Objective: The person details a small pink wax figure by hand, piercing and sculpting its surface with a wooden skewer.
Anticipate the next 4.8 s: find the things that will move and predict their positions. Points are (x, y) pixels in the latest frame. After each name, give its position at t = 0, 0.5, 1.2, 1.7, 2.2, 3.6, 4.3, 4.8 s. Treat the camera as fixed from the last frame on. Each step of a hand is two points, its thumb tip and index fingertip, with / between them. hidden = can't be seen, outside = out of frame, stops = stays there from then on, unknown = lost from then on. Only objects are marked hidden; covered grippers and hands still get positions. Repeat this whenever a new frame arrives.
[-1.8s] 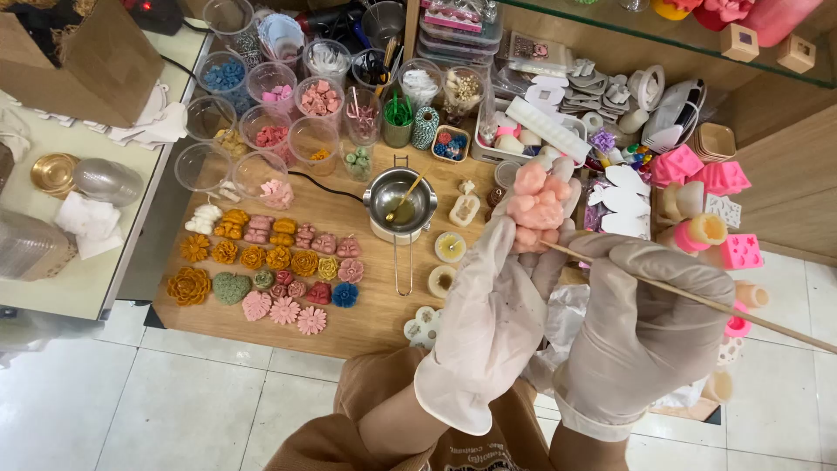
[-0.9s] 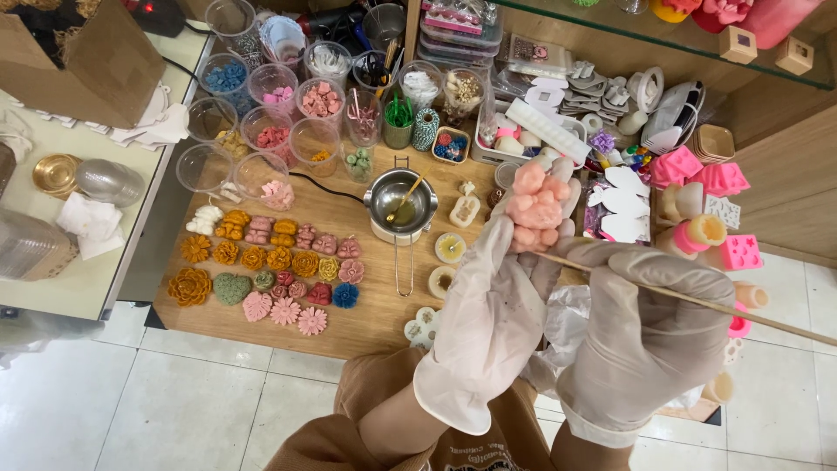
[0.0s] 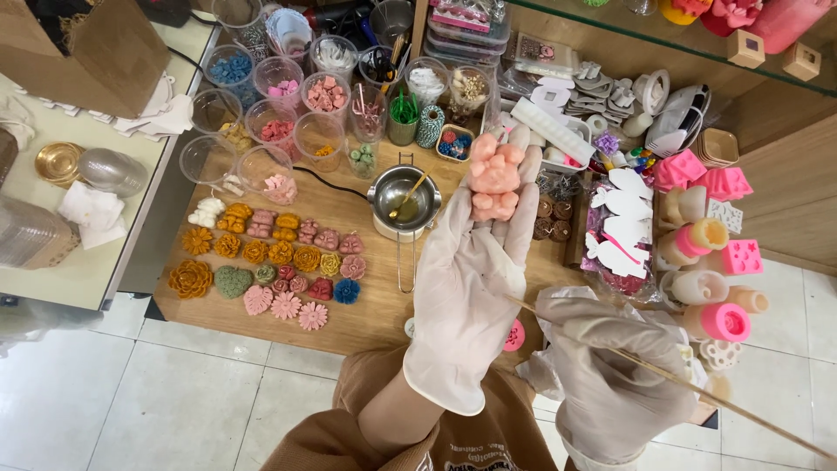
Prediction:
pink wax figure: (496, 178) (527, 214) (522, 219) (522, 222) (522, 223) (521, 223) (507, 211) (501, 206)
wooden skewer: (672, 378) (718, 334) (671, 365) (673, 365) (659, 373) (650, 376) (690, 336) (680, 352)
left hand: (460, 188)/(497, 142) (507, 239)/(524, 159) (489, 226)/(514, 153) (497, 231)/(517, 163) (497, 233)/(518, 162) (496, 232)/(518, 166) (475, 209)/(499, 180) (466, 198)/(495, 167)
right hand: (560, 319)/(582, 333) (629, 281)/(678, 291) (592, 279)/(626, 305) (593, 281)/(632, 304) (584, 286)/(616, 299) (585, 288)/(620, 312) (585, 292)/(621, 309) (566, 304)/(602, 321)

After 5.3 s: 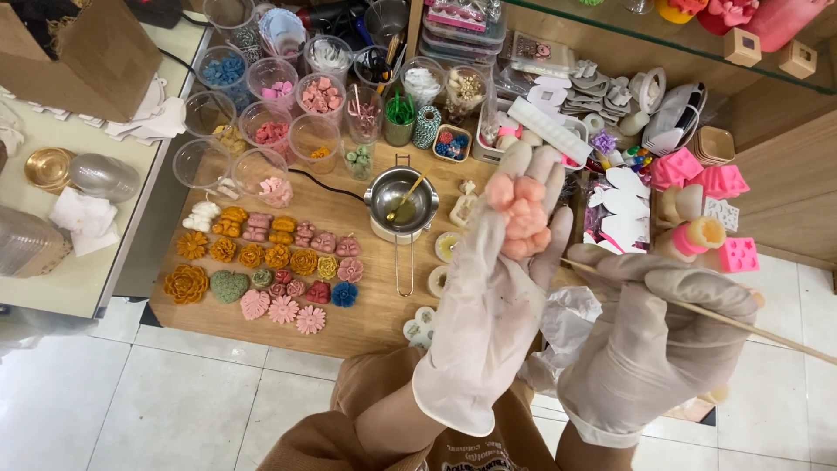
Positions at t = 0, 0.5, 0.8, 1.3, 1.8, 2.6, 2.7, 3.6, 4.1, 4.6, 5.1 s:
pink wax figure: (521, 215) (537, 220) (537, 220) (539, 221) (539, 221) (539, 224) (540, 225) (519, 199) (505, 198) (503, 200) (509, 205)
wooden skewer: (706, 313) (701, 294) (699, 294) (702, 292) (705, 294) (703, 293) (704, 293) (682, 314) (671, 340) (670, 368) (696, 316)
left hand: (487, 214)/(518, 155) (519, 222)/(542, 176) (519, 223)/(543, 174) (518, 223)/(545, 174) (517, 231)/(543, 183) (519, 229)/(544, 176) (517, 228)/(545, 177) (485, 189)/(524, 145) (468, 186)/(505, 151) (468, 191)/(508, 146) (474, 194)/(517, 151)
right hand: (639, 285)/(670, 287) (643, 263)/(667, 265) (633, 261)/(658, 261) (635, 259)/(661, 259) (633, 260)/(650, 262) (629, 263)/(658, 262) (631, 263)/(659, 262) (579, 297)/(597, 296) (565, 313)/(589, 301) (561, 322)/(589, 330) (636, 296)/(659, 298)

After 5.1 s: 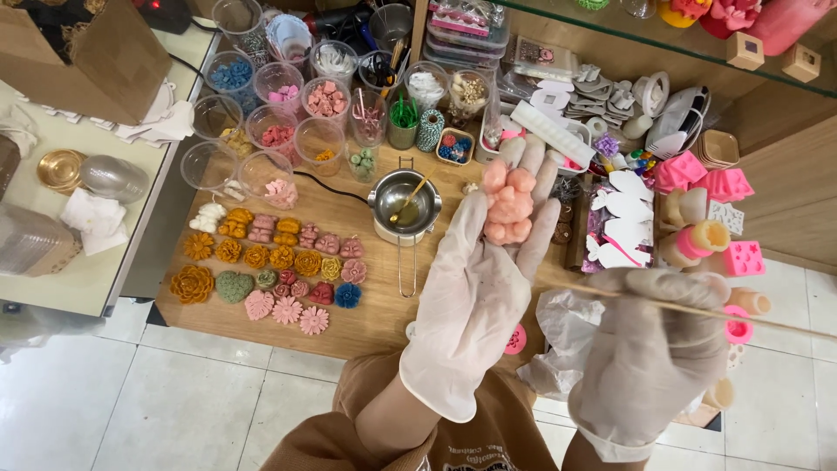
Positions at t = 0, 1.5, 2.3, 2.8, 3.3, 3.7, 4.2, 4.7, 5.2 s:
pink wax figure: (507, 201) (547, 224) (548, 225) (549, 226) (550, 225) (550, 225) (526, 206) (523, 204) (545, 216)
wooden skewer: (696, 310) (713, 314) (703, 295) (705, 293) (711, 288) (710, 290) (690, 300) (687, 312) (745, 299)
left hand: (472, 191)/(515, 148) (510, 231)/(551, 182) (520, 221)/(555, 171) (519, 220)/(555, 175) (520, 218)/(557, 171) (519, 224)/(552, 183) (492, 197)/(530, 157) (490, 198)/(532, 150) (510, 210)/(555, 162)
right hand: (635, 291)/(658, 293) (684, 293)/(661, 284) (655, 281)/(646, 267) (661, 284)/(646, 267) (670, 276)/(651, 264) (662, 266)/(645, 263) (627, 282)/(610, 284) (598, 283)/(596, 286) (708, 291)/(702, 270)

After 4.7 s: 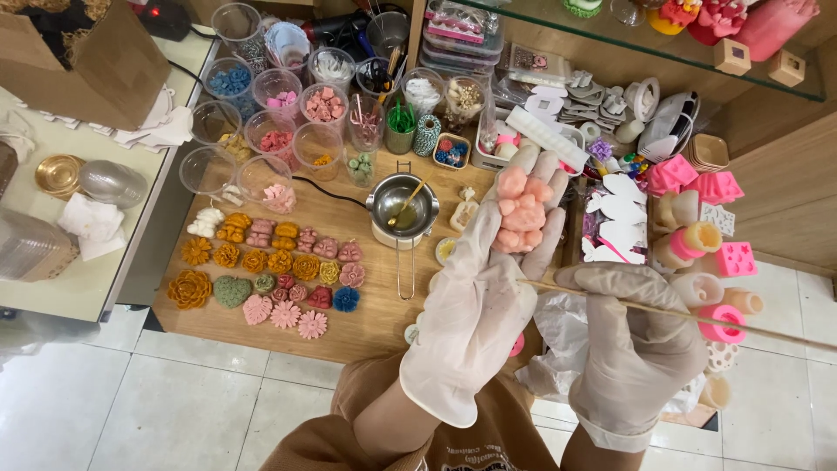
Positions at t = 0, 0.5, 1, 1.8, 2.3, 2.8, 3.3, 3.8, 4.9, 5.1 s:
pink wax figure: (522, 209) (543, 220) (558, 232) (556, 230) (550, 228) (523, 228) (527, 228) (548, 236) (535, 282) (535, 284)
wooden skewer: (683, 315) (739, 301) (722, 313) (710, 305) (716, 326) (684, 377) (712, 351) (730, 313) (676, 220) (676, 225)
left hand: (489, 203)/(530, 156) (509, 215)/(552, 168) (526, 224)/(571, 185) (523, 231)/(563, 194) (518, 221)/(558, 180) (494, 217)/(529, 195) (474, 213)/(531, 177) (530, 226)/(564, 179) (505, 263)/(546, 272) (506, 262)/(543, 276)
right hand: (596, 287)/(593, 289) (703, 294)/(696, 274) (679, 297)/(661, 287) (665, 280)/(654, 284) (676, 308)/(656, 294) (637, 354)/(634, 321) (653, 324)/(648, 291) (686, 296)/(668, 271) (650, 245)/(618, 244) (650, 249)/(620, 237)

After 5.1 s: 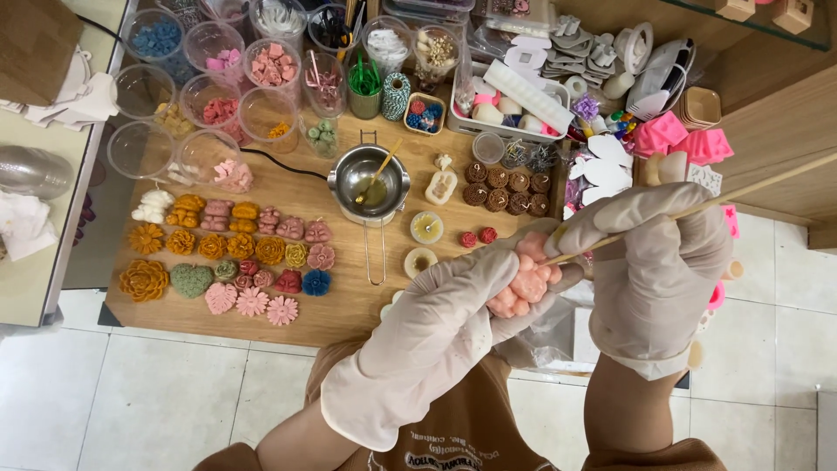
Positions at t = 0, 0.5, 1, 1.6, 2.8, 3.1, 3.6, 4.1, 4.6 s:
wooden skewer: (693, 209) (690, 208) (693, 210) (692, 210) (698, 200) (700, 196) (705, 190) (713, 179) (724, 176)
left hand: (491, 252)/(534, 267) (488, 254)/(529, 257) (494, 255)/(541, 256) (493, 254)/(537, 264) (495, 254)/(529, 282) (494, 254)/(529, 278) (501, 250)/(531, 282) (500, 256)/(543, 274) (509, 250)/(560, 253)
right hand: (662, 241)/(623, 220) (653, 227)/(621, 234) (661, 238)/(628, 235) (654, 232)/(623, 235) (661, 234)/(631, 226) (660, 233)/(632, 222) (659, 231)/(638, 222) (658, 223)/(635, 213) (656, 218)/(619, 226)

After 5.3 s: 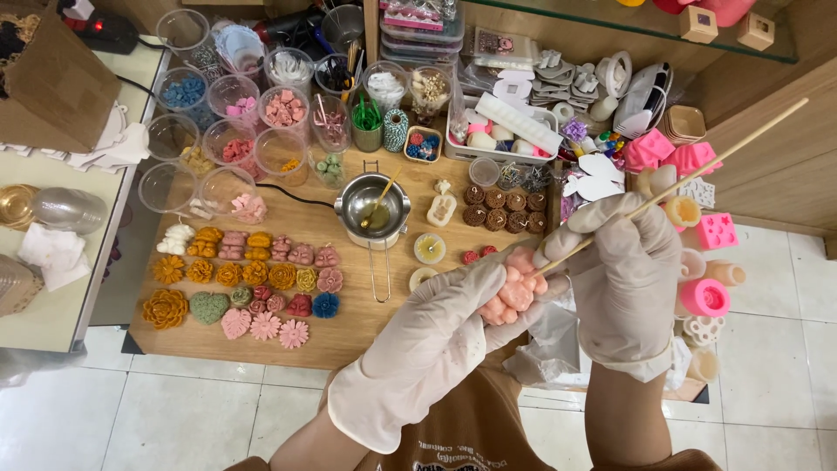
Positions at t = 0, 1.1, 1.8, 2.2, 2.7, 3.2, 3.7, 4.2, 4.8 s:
wooden skewer: (672, 187) (666, 192) (666, 194) (668, 193) (671, 195) (673, 200) (670, 202) (671, 211) (670, 212)
left hand: (483, 262)/(532, 262) (477, 271)/(521, 277) (480, 266)/(524, 268) (479, 268)/(522, 267) (479, 270)/(526, 272) (478, 269)/(520, 271) (480, 275)/(525, 264) (479, 273)/(519, 270) (476, 272)/(516, 271)
right hand: (623, 229)/(602, 222) (620, 233)/(598, 234) (612, 234)/(588, 241) (613, 235)/(592, 237) (613, 240)/(585, 247) (620, 237)/(593, 241) (618, 239)/(586, 243) (617, 244)/(591, 246) (618, 242)/(587, 250)

